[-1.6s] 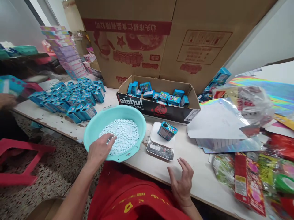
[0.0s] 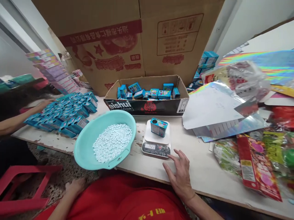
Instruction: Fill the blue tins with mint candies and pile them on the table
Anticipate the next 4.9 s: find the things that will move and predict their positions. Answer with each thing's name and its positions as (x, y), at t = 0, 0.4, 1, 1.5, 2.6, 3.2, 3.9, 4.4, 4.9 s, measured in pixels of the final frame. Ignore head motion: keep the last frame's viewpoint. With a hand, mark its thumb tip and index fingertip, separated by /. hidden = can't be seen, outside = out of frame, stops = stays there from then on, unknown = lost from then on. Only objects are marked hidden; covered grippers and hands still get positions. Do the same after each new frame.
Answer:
blue candy tin: (159, 128) (159, 128) (159, 128) (159, 128) (107, 137) (120, 133) (159, 127) stops
right hand: (165, 162)/(167, 155) (166, 161)/(168, 155) (167, 162)/(168, 156) (164, 135)/(174, 124) (106, 143)/(108, 138) (118, 136)/(123, 128) (171, 142)/(179, 132) (178, 163)/(183, 153) (176, 162)/(180, 155)

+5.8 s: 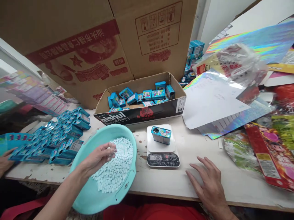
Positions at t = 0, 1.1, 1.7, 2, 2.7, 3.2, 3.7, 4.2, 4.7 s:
blue candy tin: (161, 135) (161, 135) (161, 135) (161, 135) (161, 135) (131, 147) (117, 153) (119, 152) (130, 143)
left hand: (118, 148)/(116, 149) (154, 125)/(156, 124) (117, 164)/(116, 161) (117, 173)/(117, 169) (111, 173)/(111, 170) (101, 158)/(113, 151) (99, 158)/(104, 154) (105, 156)/(108, 154) (110, 164)/(107, 158)
right hand: (189, 172)/(190, 165) (188, 171)/(190, 164) (190, 171)/(190, 165) (178, 160)/(178, 156) (155, 145)/(169, 129) (137, 146)/(133, 141) (124, 151)/(117, 148) (125, 151)/(119, 148) (126, 150)/(131, 139)

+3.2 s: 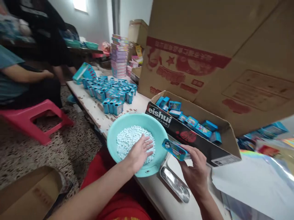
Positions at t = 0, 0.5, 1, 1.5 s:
blue candy tin: (175, 150) (158, 143) (161, 144) (174, 146)
left hand: (144, 134)/(151, 137) (142, 132)/(147, 133) (146, 135)/(150, 136) (150, 145)/(151, 139)
right hand: (181, 154)/(181, 148) (165, 146)/(163, 140) (166, 148)/(165, 141) (169, 148)/(174, 143)

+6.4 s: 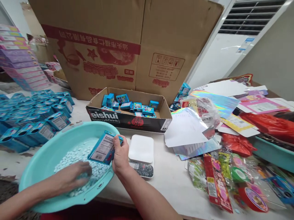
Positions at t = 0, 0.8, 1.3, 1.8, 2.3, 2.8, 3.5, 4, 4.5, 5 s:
blue candy tin: (105, 149) (108, 149) (103, 152) (90, 162) (88, 161) (89, 161) (106, 145) (107, 146) (92, 157) (90, 157)
handful of mint candies: hidden hidden (62, 169) (68, 154) (67, 153) hidden hidden hidden hidden hidden
handful of mint candies: hidden hidden hidden hidden hidden hidden hidden hidden (62, 156) (71, 155)
left hand: (89, 170)/(91, 168) (92, 192)/(92, 191) (71, 151)/(72, 156) (66, 136)/(67, 141) (69, 137)/(73, 140) (74, 139)/(77, 143) (110, 171)/(113, 165) (81, 187)/(80, 186) (65, 142)/(67, 146) (71, 136)/(71, 142)
right hand: (118, 135)/(117, 136) (113, 141)/(118, 139) (98, 150)/(108, 143) (79, 166)/(89, 153) (79, 167)/(88, 154) (79, 164)/(88, 153) (102, 144)/(110, 137) (103, 143)/(112, 136) (85, 158)/(93, 149) (79, 163)/(87, 153)

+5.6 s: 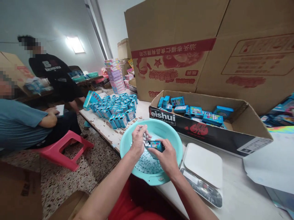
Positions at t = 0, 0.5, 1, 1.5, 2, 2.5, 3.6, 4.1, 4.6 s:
blue candy tin: (155, 147) (157, 147) (156, 148) (156, 146) (165, 143) (162, 144) (161, 146) (160, 145) (158, 147)
left hand: (147, 125)/(145, 129) (151, 126)/(149, 131) (151, 125)/(150, 129) (150, 124)/(151, 125) (144, 171)/(147, 161) (146, 138)/(144, 141) (144, 126)/(140, 131) (143, 128)/(140, 134) (152, 123)/(149, 127)
right hand: (149, 147)/(153, 142) (149, 147)/(154, 141) (151, 146)/(155, 140) (153, 145)/(158, 138) (164, 142)/(169, 137) (159, 144)/(165, 139) (160, 145)/(164, 139) (158, 145)/(162, 139) (155, 147)/(159, 140)

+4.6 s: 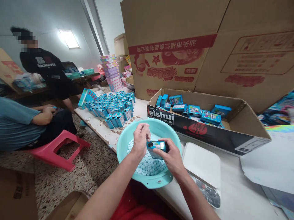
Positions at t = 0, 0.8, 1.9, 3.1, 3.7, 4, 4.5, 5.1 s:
blue candy tin: (157, 148) (163, 147) (159, 146) (160, 146) (210, 145) (211, 158) stops
left hand: (150, 123)/(147, 128) (148, 151)/(150, 144) (147, 137)/(146, 138) (145, 150)/(148, 141) (142, 156)/(143, 149) (143, 157)/(143, 151) (144, 156)/(143, 151) (146, 157)/(144, 151)
right hand: (154, 148)/(158, 141) (163, 146)/(168, 139) (158, 146)/(162, 139) (159, 145)/(163, 139) (212, 147)/(220, 143) (214, 158)/(221, 153) outside outside

